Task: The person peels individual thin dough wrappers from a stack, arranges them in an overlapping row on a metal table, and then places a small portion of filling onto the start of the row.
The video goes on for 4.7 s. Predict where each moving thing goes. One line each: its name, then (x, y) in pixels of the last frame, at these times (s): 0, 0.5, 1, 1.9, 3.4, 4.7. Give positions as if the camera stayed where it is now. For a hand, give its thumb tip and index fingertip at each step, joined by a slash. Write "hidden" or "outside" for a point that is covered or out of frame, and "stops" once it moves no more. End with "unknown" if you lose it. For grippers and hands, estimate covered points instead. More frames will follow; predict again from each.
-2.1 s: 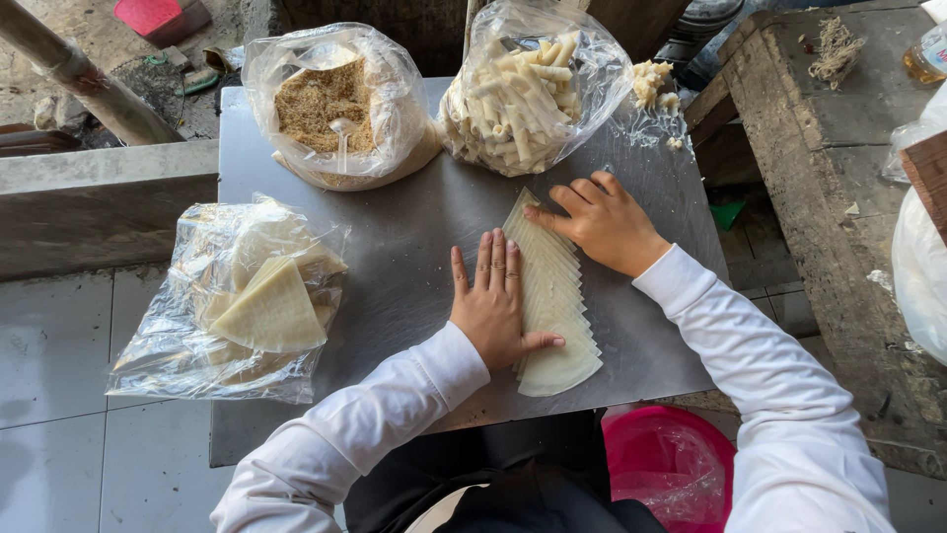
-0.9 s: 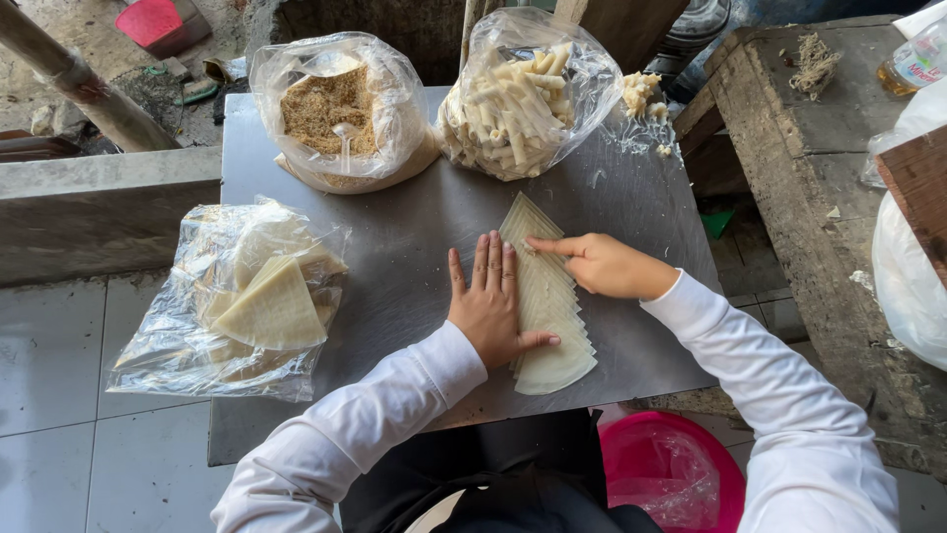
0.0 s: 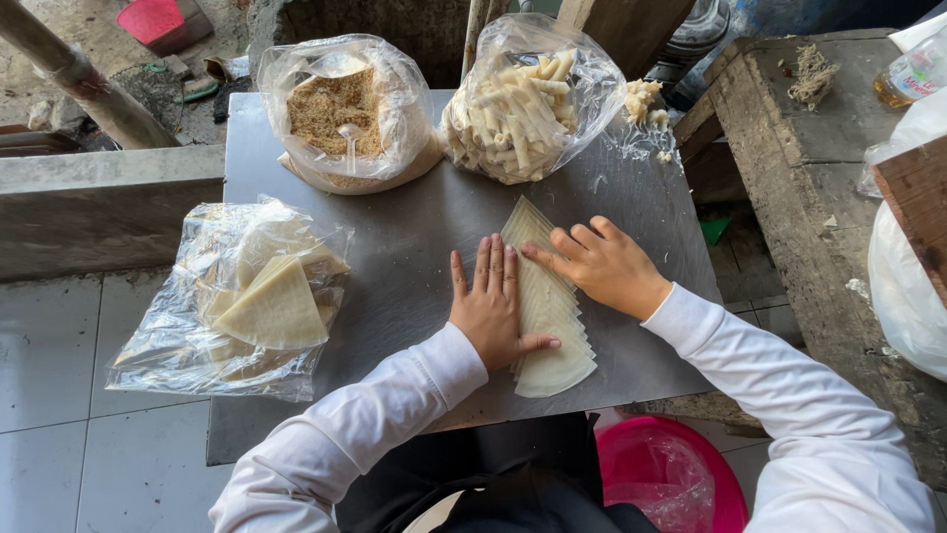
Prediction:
right hand: (563, 255)/(523, 244) (561, 218)/(520, 210) (579, 207)/(541, 186) (565, 237)/(536, 213) (576, 225)/(535, 190) (559, 219)/(521, 208)

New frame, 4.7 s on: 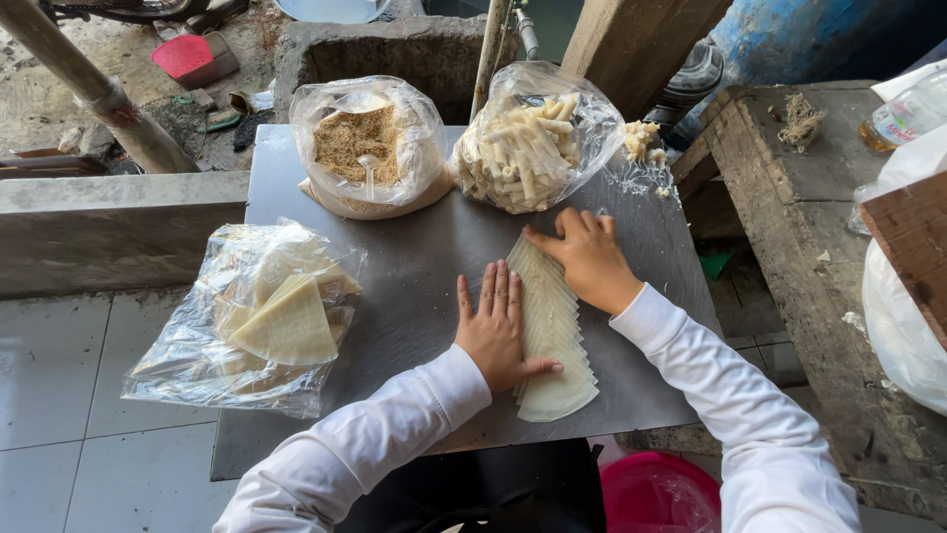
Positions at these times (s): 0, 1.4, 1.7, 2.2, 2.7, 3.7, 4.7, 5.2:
left hand: (563, 371)/(510, 274) (564, 370)/(511, 274) (563, 369)/(511, 272) (562, 368)/(511, 271) (560, 368)/(510, 270) (554, 368)/(506, 274) (553, 366)/(518, 278) outside/(616, 490)
right hand: (562, 247)/(525, 235) (578, 242)/(553, 231) (587, 269)/(562, 247) (633, 302)/(595, 293) (691, 182)/(681, 183) (694, 219)/(674, 200) (699, 204)/(697, 173) (749, 272)/(782, 258)

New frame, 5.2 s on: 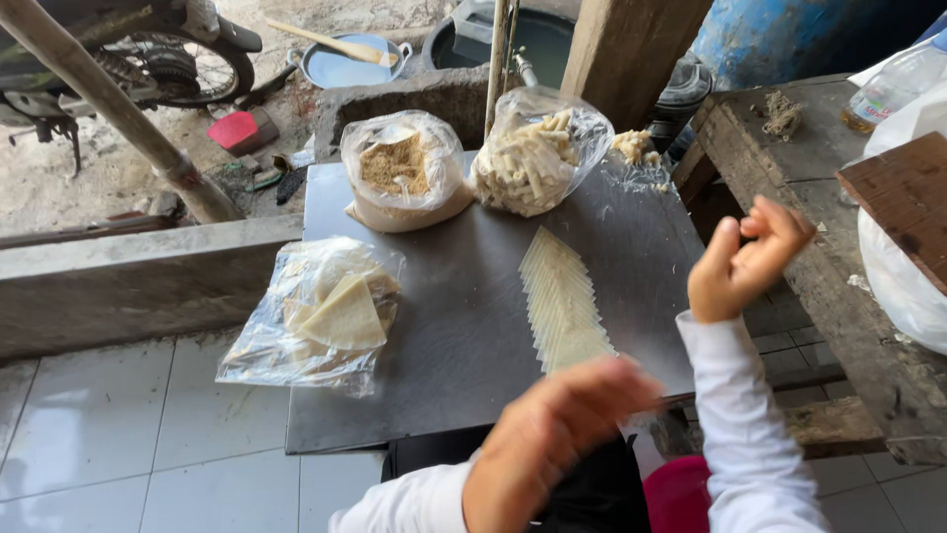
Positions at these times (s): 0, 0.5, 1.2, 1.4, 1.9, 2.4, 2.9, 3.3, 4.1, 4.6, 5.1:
small clear plastic spoon: (402, 188) (402, 188) hidden hidden hidden hidden (423, 149) (424, 150) (435, 160) (437, 172) (463, 170)
left hand: (545, 413)/(623, 375) outside (404, 218)/(404, 174) (405, 213)/(413, 180) (398, 200)/(354, 195) (399, 195)/(351, 188) (402, 169)/(364, 155) (401, 172)/(362, 158) (464, 279)/(416, 255) (453, 320)/(451, 309) (483, 350)/(486, 322)
right hand: (734, 226)/(757, 207) (727, 358)/(757, 352) (473, 201)/(444, 193) (448, 186)/(417, 172) (405, 204)/(394, 179) (427, 147)/(424, 144) (446, 132)/(441, 133) (446, 130)/(442, 139) (447, 148)/(447, 154) (474, 152)/(462, 161) (523, 155)/(504, 163)

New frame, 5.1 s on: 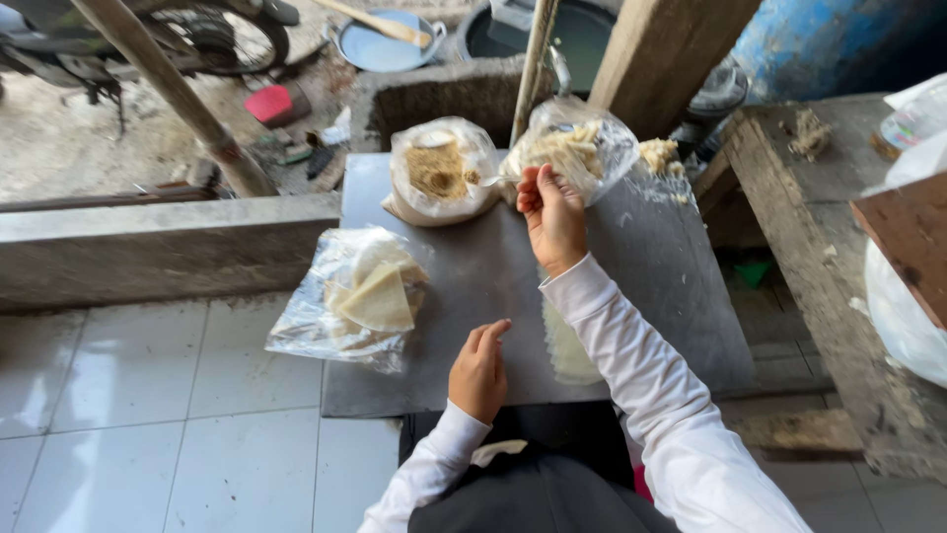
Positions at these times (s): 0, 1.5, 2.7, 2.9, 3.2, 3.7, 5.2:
small clear plastic spoon: (490, 181) (610, 346) (442, 144) (437, 128) stops
thin triangular dough wrapper: (577, 366) (577, 366) (577, 366) (577, 366) (577, 366) (577, 366) (586, 348)
left hand: (501, 352)/(505, 327) (559, 373)/(549, 338) (554, 383)/(546, 341) (552, 386)/(548, 342) (553, 382)/(547, 335) (557, 359)/(544, 327) (573, 369)/(572, 333)
right hand: (549, 169)/(530, 176) (646, 343)/(638, 343) (445, 138)/(455, 128) (490, 162)/(506, 117) (641, 287)/(647, 277) (721, 320)/(732, 302) (594, 359)/(605, 347)

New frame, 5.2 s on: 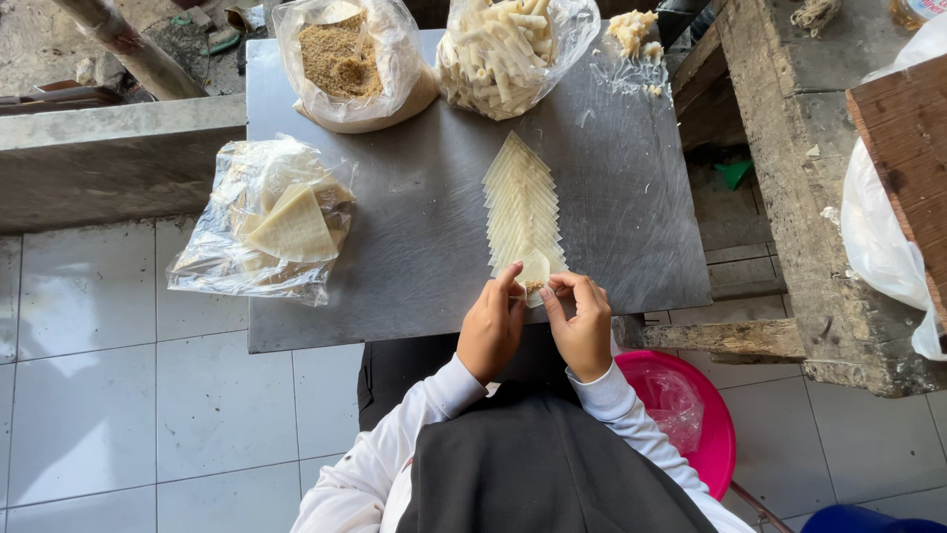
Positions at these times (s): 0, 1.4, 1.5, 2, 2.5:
left hand: (520, 301)/(517, 264) (530, 286)/(529, 256) (528, 283)/(525, 251) (524, 277)/(521, 245) (523, 277)/(526, 259)
right hand: (543, 290)/(554, 278) (541, 284)/(537, 277) (537, 278)/(536, 273) (536, 272)/(539, 260) (539, 278)/(543, 271)

